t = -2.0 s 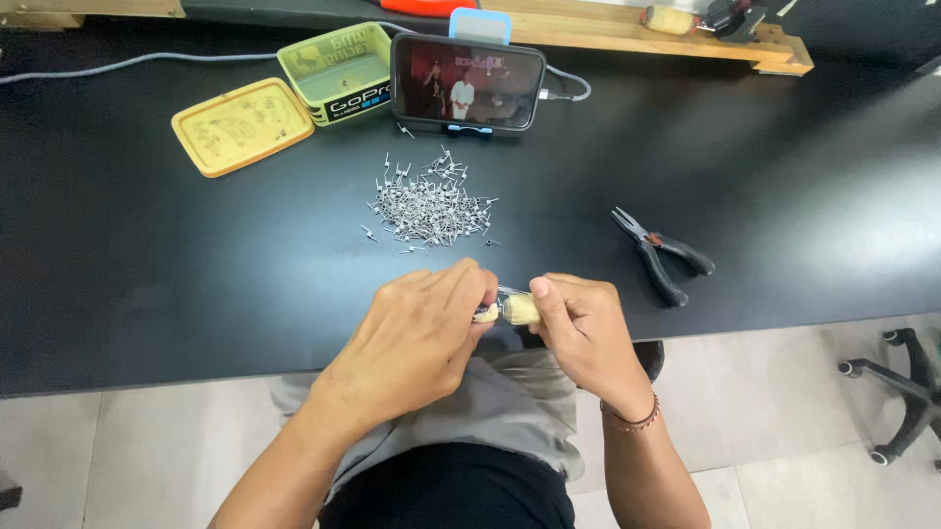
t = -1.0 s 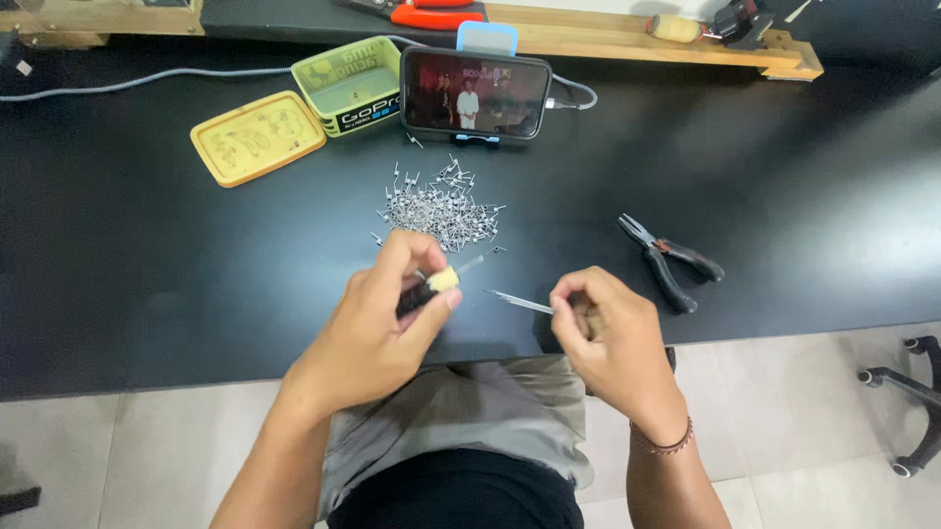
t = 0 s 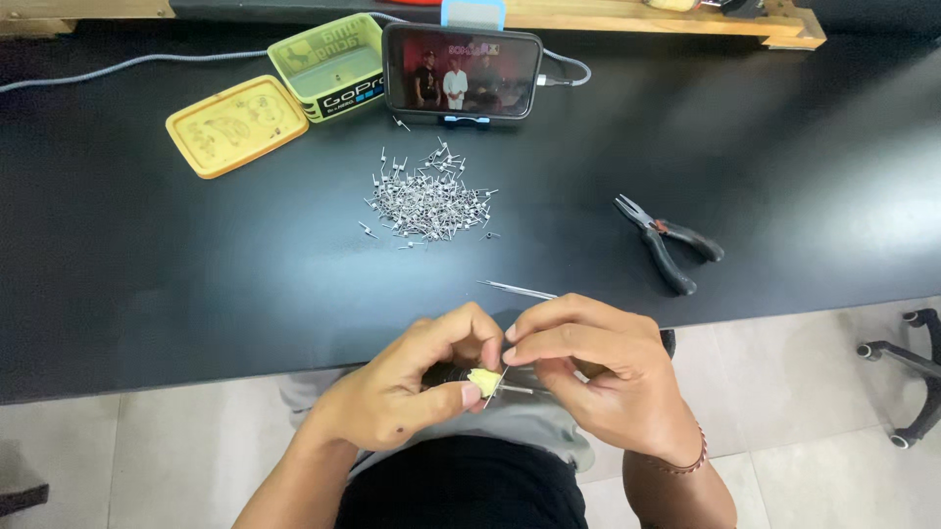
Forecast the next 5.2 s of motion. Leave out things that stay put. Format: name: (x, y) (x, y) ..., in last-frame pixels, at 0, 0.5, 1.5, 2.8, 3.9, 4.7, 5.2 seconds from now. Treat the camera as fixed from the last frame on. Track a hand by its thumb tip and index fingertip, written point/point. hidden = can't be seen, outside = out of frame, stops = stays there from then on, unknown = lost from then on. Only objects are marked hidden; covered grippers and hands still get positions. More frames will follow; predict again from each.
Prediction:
black-handled mandrel tool with yellow tip: (473, 381) (473, 373) (472, 323) (490, 320) (479, 315) (481, 316) (402, 220)
wooden winding tool with yellow tape: (588, 367) (590, 361) (523, 313) (523, 311) (524, 306) (522, 308) (558, 313)
thin metal wire: (497, 385) (498, 376) (499, 326) hidden (497, 309) (501, 308) hidden
left hand: (480, 388)/(486, 376) (481, 382)/(484, 367) (480, 338)/(491, 321) (489, 324)/(517, 299) (484, 329)/(474, 309) (487, 324)/(471, 317) (430, 257)/(378, 203)
right hand: (536, 346)/(513, 363) (536, 340)/(515, 359) (530, 331)/(525, 291) (533, 300)/(522, 278) (529, 312)/(526, 296) (528, 296)/(528, 320) (540, 305)/(534, 293)

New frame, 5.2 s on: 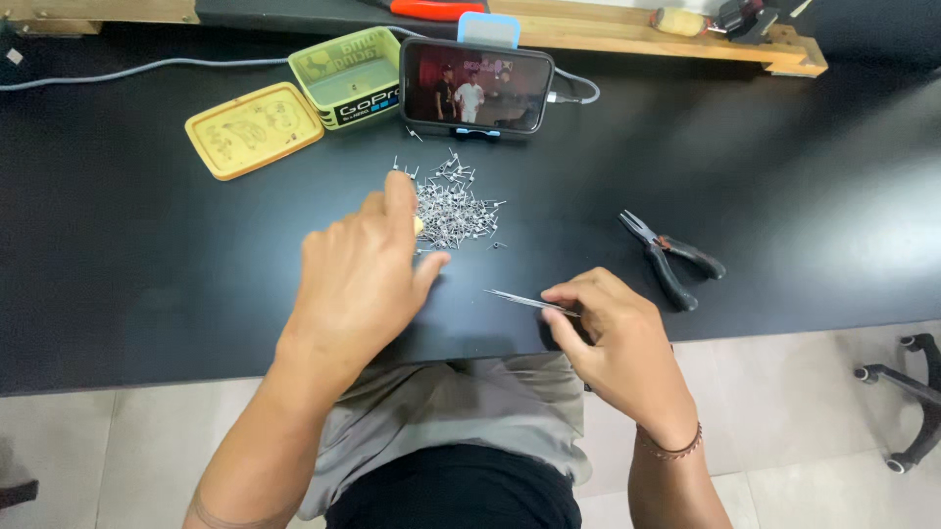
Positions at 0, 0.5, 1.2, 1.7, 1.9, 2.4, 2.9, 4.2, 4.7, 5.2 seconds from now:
black-handled mandrel tool with yellow tip: (418, 225) (427, 319) (482, 384) (472, 346) (463, 329) (475, 328) (486, 334) (483, 316) (477, 311) (416, 234)
wooden winding tool with yellow tape: (567, 320) (605, 327) (598, 346) (592, 362) (574, 361) (533, 316) (526, 330) (521, 310) (536, 301) (564, 325)
thin metal wire: hidden (524, 287) (513, 374) (494, 354) (489, 335) (501, 332) (504, 315) (496, 320) (497, 301) hidden
left hand: (443, 262)/(395, 207) (449, 330)/(437, 308) (492, 393)/(492, 379) (482, 356)/(498, 343) (468, 347)/(485, 328) (483, 341)/(497, 324) (495, 354)/(487, 325) (482, 324)/(491, 311) (491, 331)/(472, 304) (452, 265)/(404, 224)
right hand: (549, 312)/(543, 300) (566, 307)/(552, 298) (548, 331)/(522, 355) (551, 347)/(510, 352) (523, 362)/(494, 339) (537, 334)/(533, 312) (536, 322)/(546, 343) (526, 325)/(535, 304) (541, 310)/(539, 286) (549, 311)/(547, 317)

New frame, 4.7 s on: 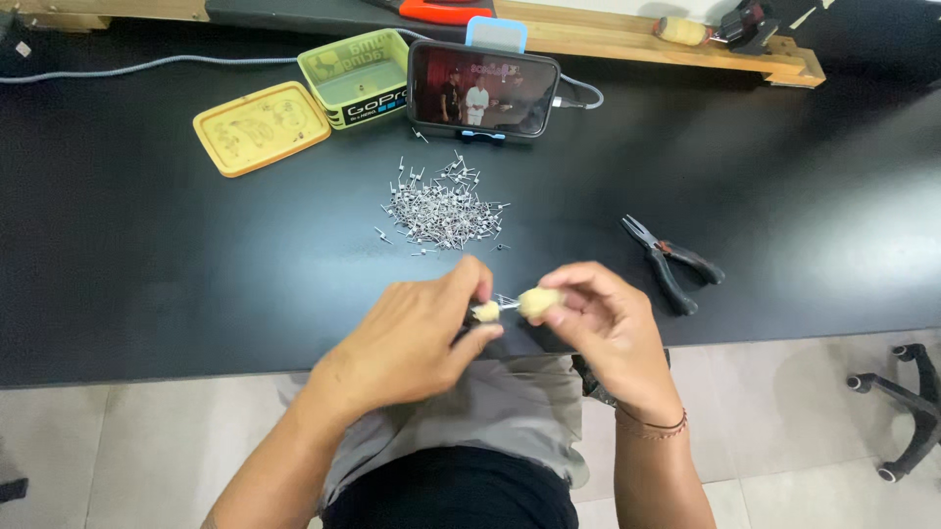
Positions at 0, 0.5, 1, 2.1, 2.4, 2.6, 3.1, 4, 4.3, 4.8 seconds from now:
black-handled mandrel tool with yellow tip: (482, 312) (423, 234) (485, 374) (478, 326) (486, 327) (488, 326) (508, 336) (504, 321) (496, 314) (482, 302)
wooden winding tool with yellow tape: (541, 303) (569, 327) (604, 356) (554, 313) (545, 316) (530, 319) (541, 330) (537, 316) (532, 310) (569, 292)
thin metal wire: hidden hidden (521, 366) (508, 334) (513, 332) (514, 339) (520, 335) (514, 314) (512, 307) (504, 295)
left hand: (496, 332)/(478, 304) (458, 265)/(411, 224) (493, 381)/(498, 370) (484, 341)/(496, 325) (492, 345)/(507, 325) (501, 341)/(504, 321) (512, 346)/(539, 314) (503, 330)/(533, 301) (497, 323)/(495, 308) (507, 318)/(480, 282)
right hand: (546, 312)/(544, 288) (553, 314)/(551, 319) (558, 338)/(535, 346) (560, 322)/(558, 322) (550, 334)/(550, 302) (544, 332)/(540, 311) (556, 296)/(566, 340) (557, 280)/(542, 330) (545, 295)/(546, 323) (577, 296)/(561, 274)

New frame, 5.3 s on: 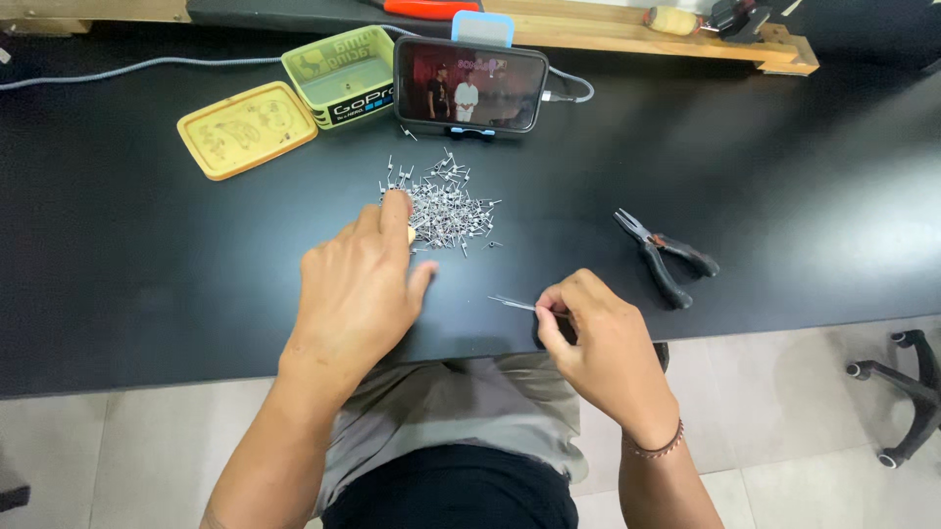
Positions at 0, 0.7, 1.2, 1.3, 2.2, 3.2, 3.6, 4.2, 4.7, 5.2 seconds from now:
black-handled mandrel tool with yellow tip: (410, 235) (480, 380) (484, 364) (477, 347) (480, 325) (485, 322) (489, 322) (482, 314) (425, 212) (467, 349)
wooden winding tool with yellow tape: (573, 318) (597, 364) (594, 357) (589, 357) (524, 319) (522, 315) (521, 316) (526, 307) (560, 323) (601, 341)
thin metal wire: hidden (507, 380) (506, 368) (499, 354) (506, 341) hidden hidden (500, 308) hidden hidden
left hand: (429, 270)/(396, 219) (488, 390)/(489, 378) (492, 375)/(504, 356) (486, 355)/(507, 340) (491, 340)/(496, 321) (486, 331)/(495, 317) (481, 334)/(513, 303) (489, 330)/(480, 307) (389, 235)/(403, 195) (474, 363)/(481, 343)
right hand: (548, 313)/(545, 319) (546, 341)/(523, 356) (547, 335)/(520, 354) (542, 342)/(521, 350) (531, 334)/(529, 308) (527, 332)/(538, 312) (535, 295)/(518, 291) (528, 315)/(526, 296) (547, 317)/(543, 310) (552, 327)/(538, 325)

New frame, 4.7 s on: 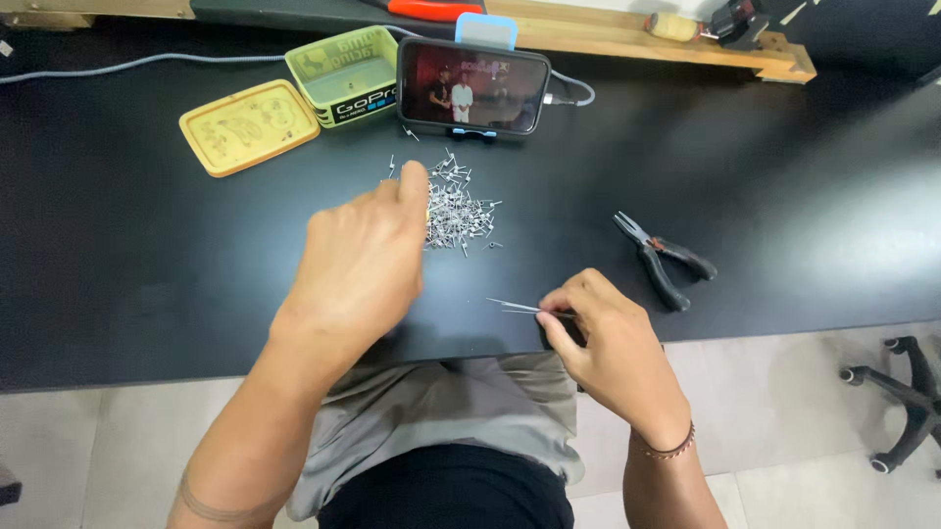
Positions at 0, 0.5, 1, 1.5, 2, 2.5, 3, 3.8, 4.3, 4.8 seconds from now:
black-handled mandrel tool with yellow tip: (426, 215) (468, 352) (494, 376) (494, 359) (476, 327) (489, 326) (504, 338) (490, 325) (493, 321) (482, 308)
wooden winding tool with yellow tape: (560, 327) (601, 346) (598, 370) (599, 361) (562, 315) (535, 320) (542, 334) (529, 320) (532, 316) (558, 296)
thin metal wire: hidden (537, 322) (517, 375) (517, 360) (510, 335) (518, 338) (519, 310) (507, 340) (509, 319) (500, 301)
left hand: (390, 237)/(405, 198) (475, 366)/(482, 346) (505, 384)/(504, 373) (506, 369)/(511, 356) (487, 344)/(497, 323) (502, 341)/(508, 322) (504, 350)/(523, 322) (494, 334)/(497, 317) (495, 331)/(493, 313) (496, 328)/(485, 291)
right hand: (547, 321)/(542, 314) (552, 331)/(539, 329) (552, 348)/(529, 360) (547, 343)/(528, 350) (570, 328)/(565, 324) (549, 330)/(546, 305) (556, 303)/(590, 358) (530, 333)/(537, 313) (539, 317)/(539, 310) (560, 302)/(559, 285)

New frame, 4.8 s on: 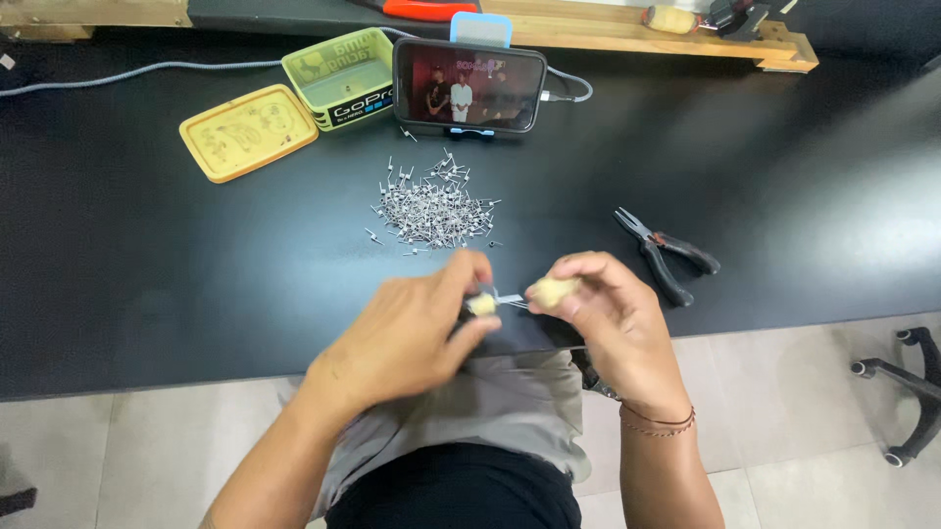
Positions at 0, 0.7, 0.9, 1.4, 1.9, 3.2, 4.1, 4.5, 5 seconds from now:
black-handled mandrel tool with yellow tip: (479, 304) (416, 275) (453, 349) (472, 375) (463, 326) (482, 330) (482, 320) stops
wooden winding tool with yellow tape: (554, 291) (592, 318) (603, 338) (584, 363) (562, 345) (522, 323) (521, 317) (524, 314) (524, 309)
thin metal wire: hidden (539, 288) (529, 308) (495, 378) (499, 337) (499, 303) (497, 333) (501, 326) (502, 308)
left hand: (493, 324)/(481, 287) (454, 303)/(431, 250) (457, 362)/(471, 336) (480, 382)/(484, 371) (470, 344)/(486, 322) (491, 345)/(488, 320) (488, 329)/(493, 314) (478, 329)/(504, 310) (491, 329)/(481, 310)
right hand: (557, 297)/(556, 279) (559, 305)/(557, 305) (551, 321)/(539, 317) (538, 344)/(511, 360) (513, 358)/(497, 332) (532, 317)/(545, 334) (519, 334)/(532, 313) (526, 327)/(540, 306) (526, 311)/(526, 302)

